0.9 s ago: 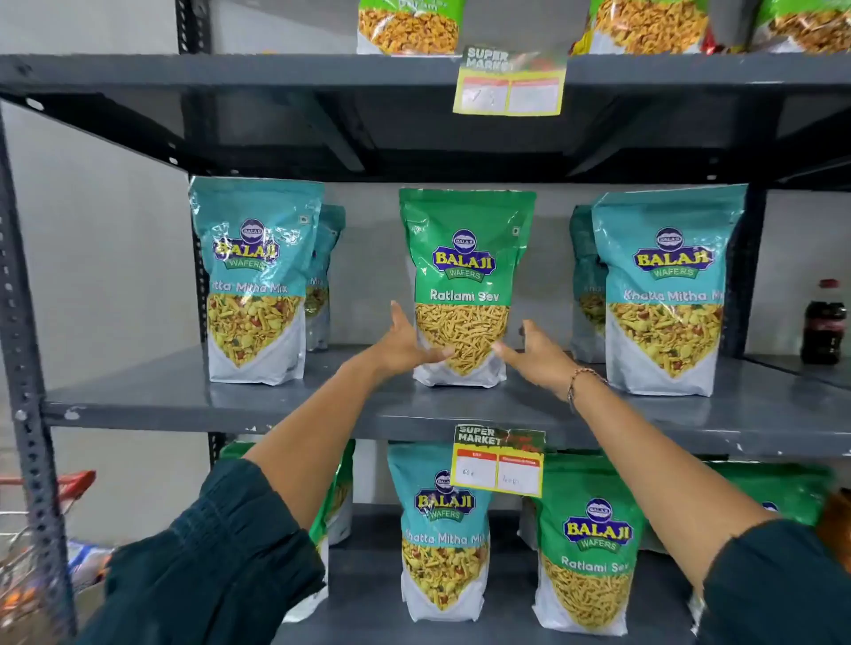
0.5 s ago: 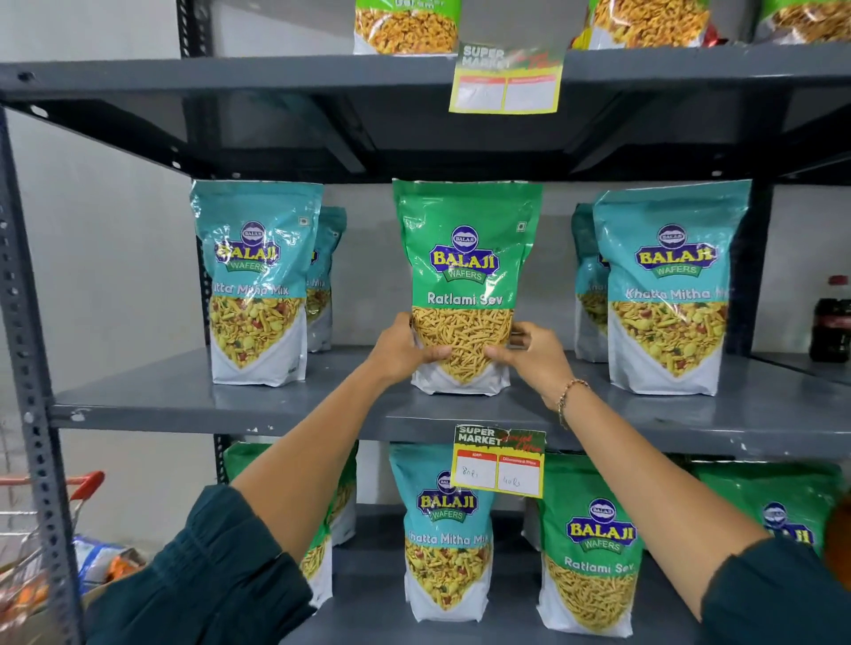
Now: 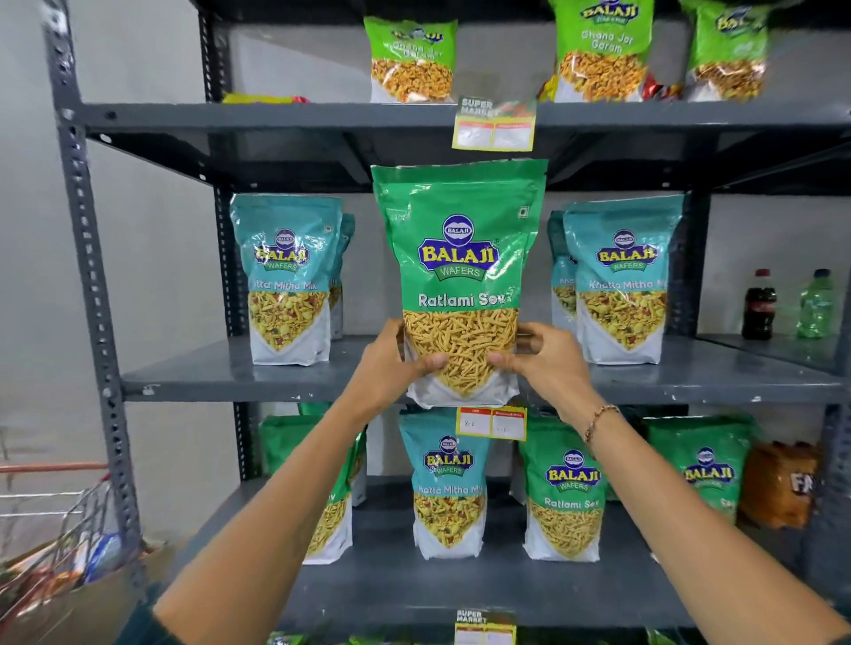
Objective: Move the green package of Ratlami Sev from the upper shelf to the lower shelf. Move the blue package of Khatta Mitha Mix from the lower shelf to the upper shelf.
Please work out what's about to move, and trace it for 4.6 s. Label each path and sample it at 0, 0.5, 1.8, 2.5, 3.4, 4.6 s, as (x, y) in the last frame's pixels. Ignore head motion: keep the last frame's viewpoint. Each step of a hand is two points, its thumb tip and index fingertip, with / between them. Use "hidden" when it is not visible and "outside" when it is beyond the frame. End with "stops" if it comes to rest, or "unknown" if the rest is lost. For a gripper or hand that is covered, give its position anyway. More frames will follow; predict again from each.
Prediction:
green Ratlami Sev package: (459, 282) (440, 432) (361, 506) stops
blue Khatta Mitha Mix package: (448, 481) (448, 481) (448, 481) (449, 477) (513, 505) (463, 276)
left hand: (451, 355)/(422, 328) (424, 515)/(394, 459) (376, 571)/(355, 571) (433, 534)/(413, 505) (469, 585)/(456, 542) (436, 339)/(423, 319)
right hand: (482, 357)/(498, 331) (465, 521)/(481, 475) (437, 534)/(444, 523) (461, 532)/(477, 515) (523, 597)/(544, 559) (474, 335)/(485, 317)

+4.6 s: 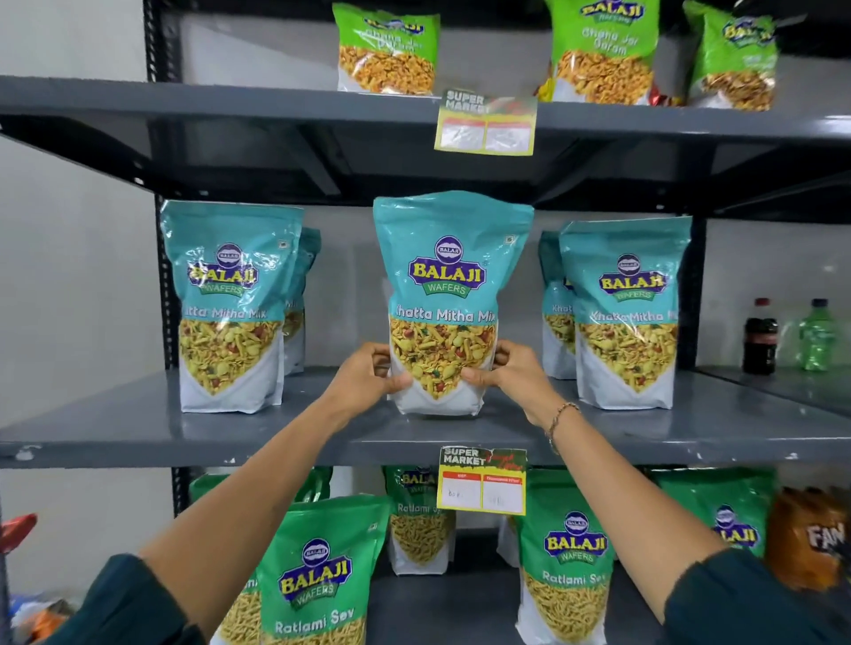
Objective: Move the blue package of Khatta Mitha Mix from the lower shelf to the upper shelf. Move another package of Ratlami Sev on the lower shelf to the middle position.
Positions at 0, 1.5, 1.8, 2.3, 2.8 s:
green Ratlami Sev package: (316, 594) (316, 594) (316, 594) (319, 585) (416, 551)
blue Khatta Mitha Mix package: (445, 303) (447, 388) stops
left hand: (413, 381)/(398, 355) (358, 486)/(358, 499) (285, 635)/outside outside/(260, 641) (394, 632)/(371, 606)
right hand: (459, 377)/(472, 354) (407, 507)/(404, 504) outside outside/(357, 634) (436, 634)/(447, 602)

